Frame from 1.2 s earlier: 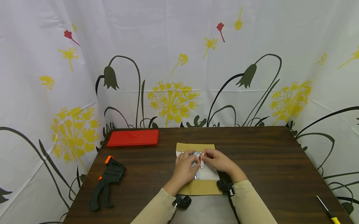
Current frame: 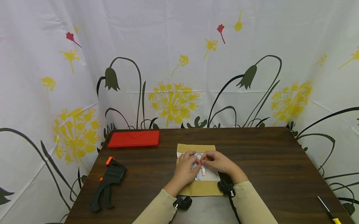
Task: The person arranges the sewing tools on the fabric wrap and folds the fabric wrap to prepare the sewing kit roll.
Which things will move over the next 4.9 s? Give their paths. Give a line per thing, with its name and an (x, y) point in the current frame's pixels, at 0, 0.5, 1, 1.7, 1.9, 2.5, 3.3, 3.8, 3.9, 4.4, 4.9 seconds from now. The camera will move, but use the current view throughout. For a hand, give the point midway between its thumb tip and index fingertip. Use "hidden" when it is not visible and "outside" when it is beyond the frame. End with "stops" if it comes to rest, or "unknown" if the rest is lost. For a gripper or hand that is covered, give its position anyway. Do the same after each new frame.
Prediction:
tan fabric sewing wrap with white lining: (199, 170) (199, 170) (197, 167) (196, 156) (197, 155) (196, 154) (195, 150) (195, 156) (195, 159) stops
small pink and white sewing tool: (203, 168) (203, 168) (202, 165) (200, 150) (200, 150) (197, 148) (197, 147) hidden hidden hidden hidden
left hand: (193, 164) (175, 152) (173, 154) (174, 161) (174, 163) (175, 167) (171, 159) (170, 157) (170, 157) (172, 155) (174, 156)
right hand: (194, 161) (198, 159) (201, 167) (206, 155) (206, 158) (204, 165) (205, 157) (207, 155) (207, 155) (208, 159) (207, 156)

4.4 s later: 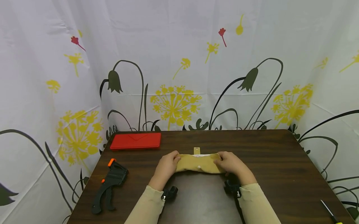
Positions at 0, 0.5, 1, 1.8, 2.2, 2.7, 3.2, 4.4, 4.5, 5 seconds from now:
left hand: (174, 157) (176, 158) (177, 154) (190, 164) (190, 164) (190, 163) (190, 163) (188, 162) (188, 162) (192, 169)
right hand: (209, 161) (209, 158) (209, 159) (208, 144) (196, 148) (194, 151) (191, 156) (192, 163) (192, 162) (193, 156)

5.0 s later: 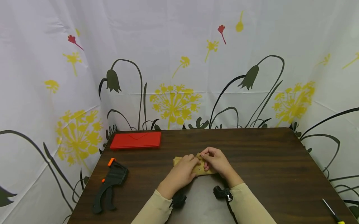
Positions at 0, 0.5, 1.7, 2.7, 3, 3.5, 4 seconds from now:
left hand: (192, 168) (190, 166) (182, 158) stops
right hand: (193, 155) (192, 157) (189, 163) (188, 161) (189, 162) (189, 165) (188, 165)

